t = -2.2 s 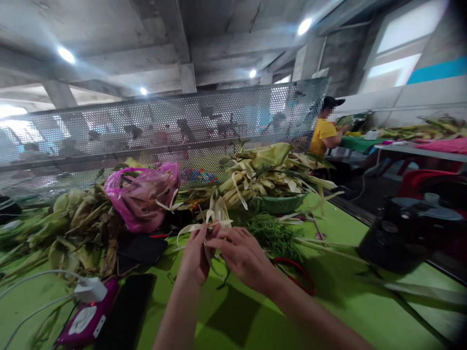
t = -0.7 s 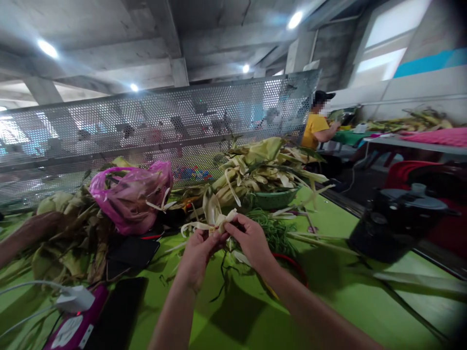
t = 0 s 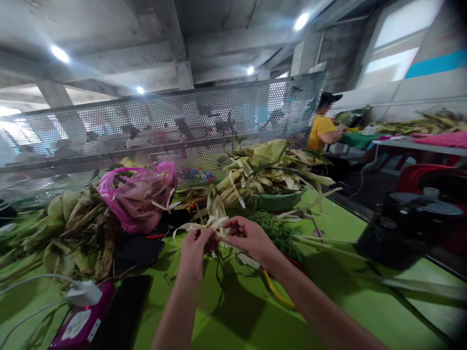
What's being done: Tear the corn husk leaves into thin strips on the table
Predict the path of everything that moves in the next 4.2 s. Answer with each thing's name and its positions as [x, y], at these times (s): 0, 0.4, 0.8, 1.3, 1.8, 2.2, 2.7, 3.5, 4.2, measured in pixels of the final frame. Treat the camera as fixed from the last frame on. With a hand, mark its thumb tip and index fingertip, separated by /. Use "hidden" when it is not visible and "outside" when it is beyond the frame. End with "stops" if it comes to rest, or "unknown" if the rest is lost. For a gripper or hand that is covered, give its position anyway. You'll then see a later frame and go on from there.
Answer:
pale corn husk strips with green stems: [215, 229] [215, 231] [223, 234] [220, 232] [222, 232] [225, 234] [222, 234] [222, 240] [225, 236]
left hand: [214, 227]/[212, 231] [220, 229]/[217, 231] [232, 237]/[231, 238] [221, 229]/[220, 231] [220, 229]/[218, 228] [224, 231]/[222, 234] [222, 233]/[220, 239] [224, 251]/[224, 251] [227, 249]/[229, 246]
right hand: [225, 238]/[224, 229] [223, 242]/[219, 235] [229, 228]/[231, 229] [229, 232]/[230, 227] [227, 226]/[227, 231] [230, 228]/[233, 229] [230, 228]/[230, 225] [224, 241]/[221, 242] [228, 232]/[228, 235]

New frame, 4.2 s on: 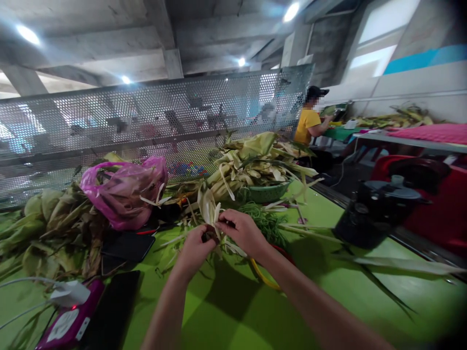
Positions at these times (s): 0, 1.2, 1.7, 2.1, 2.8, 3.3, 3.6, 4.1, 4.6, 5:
pale corn husk strips with green stems: [215, 227] [212, 226] [218, 226] [214, 226] [210, 229] [211, 227] [210, 224] [210, 226] [198, 230] [199, 228]
left hand: [217, 240]/[219, 237] [209, 223]/[208, 227] [216, 229]/[213, 233] [212, 230]/[211, 230] [214, 232]/[210, 231] [214, 235]/[211, 235] [213, 238]/[212, 237] [217, 242]/[214, 239] [200, 219]/[196, 220] [200, 218]/[197, 221]
right hand: [218, 224]/[218, 227] [221, 229]/[214, 227] [224, 211]/[221, 215] [221, 217]/[221, 218] [216, 227]/[215, 231] [216, 231]/[217, 234] [214, 233]/[213, 240] [217, 235]/[211, 240] [205, 235]/[204, 235] [203, 233]/[205, 236]

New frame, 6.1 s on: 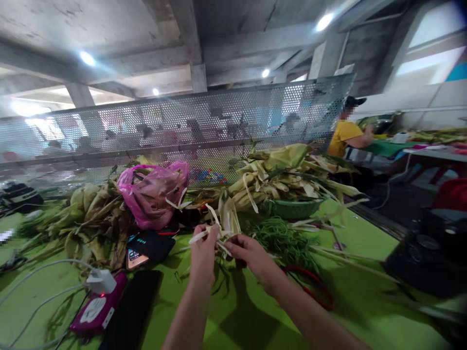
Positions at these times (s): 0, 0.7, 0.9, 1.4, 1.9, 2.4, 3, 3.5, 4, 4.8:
pale corn husk strips with green stems: [220, 239] [241, 244] [240, 243] [251, 250] [235, 239] [236, 237] [243, 242] [247, 248] [234, 235] [238, 237]
left hand: [216, 224]/[213, 232] [244, 242]/[237, 249] [244, 244]/[240, 249] [261, 259]/[261, 259] [238, 237]/[235, 236] [234, 234]/[238, 241] [245, 246]/[246, 254] [269, 265]/[268, 271] [227, 228]/[239, 232] [242, 234]/[242, 242]
right hand: [225, 245]/[229, 249] [246, 232]/[250, 228] [242, 234]/[245, 238] [246, 226]/[246, 230] [240, 236]/[244, 246] [243, 234]/[241, 236] [249, 232]/[250, 208] [238, 230]/[241, 233] [246, 230]/[247, 234] [243, 233]/[244, 236]

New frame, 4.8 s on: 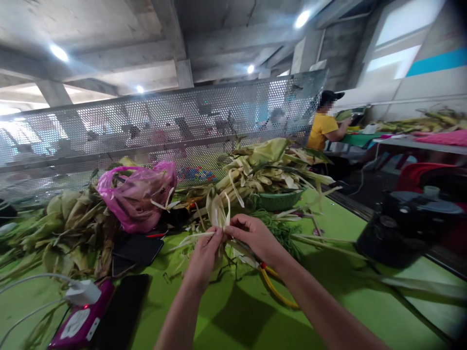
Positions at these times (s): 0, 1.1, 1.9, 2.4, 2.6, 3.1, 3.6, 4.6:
left hand: [226, 229]/[226, 237] [214, 225]/[220, 229] [191, 216]/[207, 218] [228, 230]/[228, 237] [232, 235]/[234, 240] [226, 230]/[228, 232] [226, 232]/[231, 230] [216, 226]/[213, 225]
right hand: [227, 228]/[229, 231] [221, 235]/[223, 240] [234, 218]/[232, 222] [229, 224]/[228, 226] [230, 223]/[230, 225] [227, 228]/[226, 227] [231, 226]/[230, 228] [216, 236]/[216, 236]

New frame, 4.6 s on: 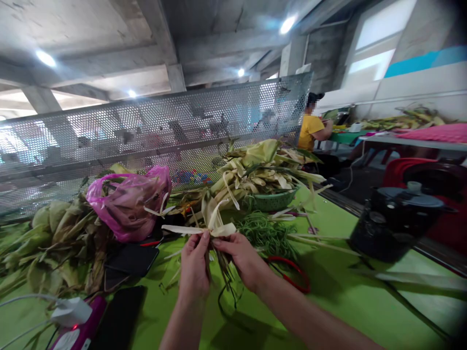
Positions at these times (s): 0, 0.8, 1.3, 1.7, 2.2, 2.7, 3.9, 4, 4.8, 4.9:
pale corn husk strips with green stems: [212, 233] [211, 237] [222, 234] [225, 237] [223, 237] [219, 237] [212, 240] [211, 242] [211, 234] [210, 235]
left hand: [211, 232]/[208, 231] [211, 230]/[209, 229] [225, 236]/[226, 231] [230, 242]/[227, 242] [225, 235]/[228, 237] [225, 238]/[227, 236] [234, 250]/[233, 247] [232, 247]/[231, 245] [209, 231]/[211, 228] [208, 230]/[210, 227]
right hand: [211, 242]/[211, 243] [226, 227]/[229, 249] [221, 229]/[222, 237] [224, 227]/[227, 234] [223, 228]/[220, 233] [220, 233]/[220, 236] [216, 238]/[216, 242] [217, 236]/[215, 237] [225, 229]/[225, 225] [219, 235]/[219, 237]

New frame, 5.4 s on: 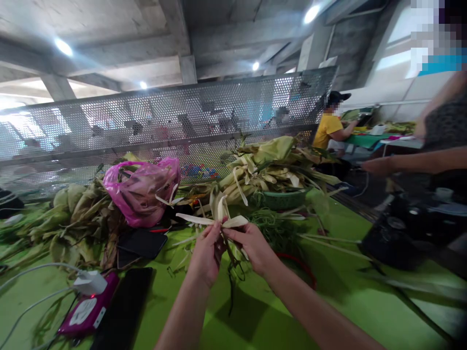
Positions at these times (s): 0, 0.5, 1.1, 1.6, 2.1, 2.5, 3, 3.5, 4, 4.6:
left hand: [221, 222]/[224, 217] [217, 219]/[220, 216] [211, 218]/[214, 214] [214, 220]/[216, 215] [223, 222]/[226, 223] [234, 229]/[235, 240] [222, 223]/[226, 227] [216, 222]/[218, 221] [220, 224]/[222, 224] [233, 229]/[236, 226]
right hand: [224, 229]/[221, 223] [222, 230]/[218, 228] [224, 233]/[226, 235] [218, 251]/[210, 246] [232, 224]/[231, 224] [232, 224]/[234, 227] [229, 229]/[230, 230] [227, 241]/[216, 242] [220, 244]/[215, 246] [232, 224]/[234, 227]

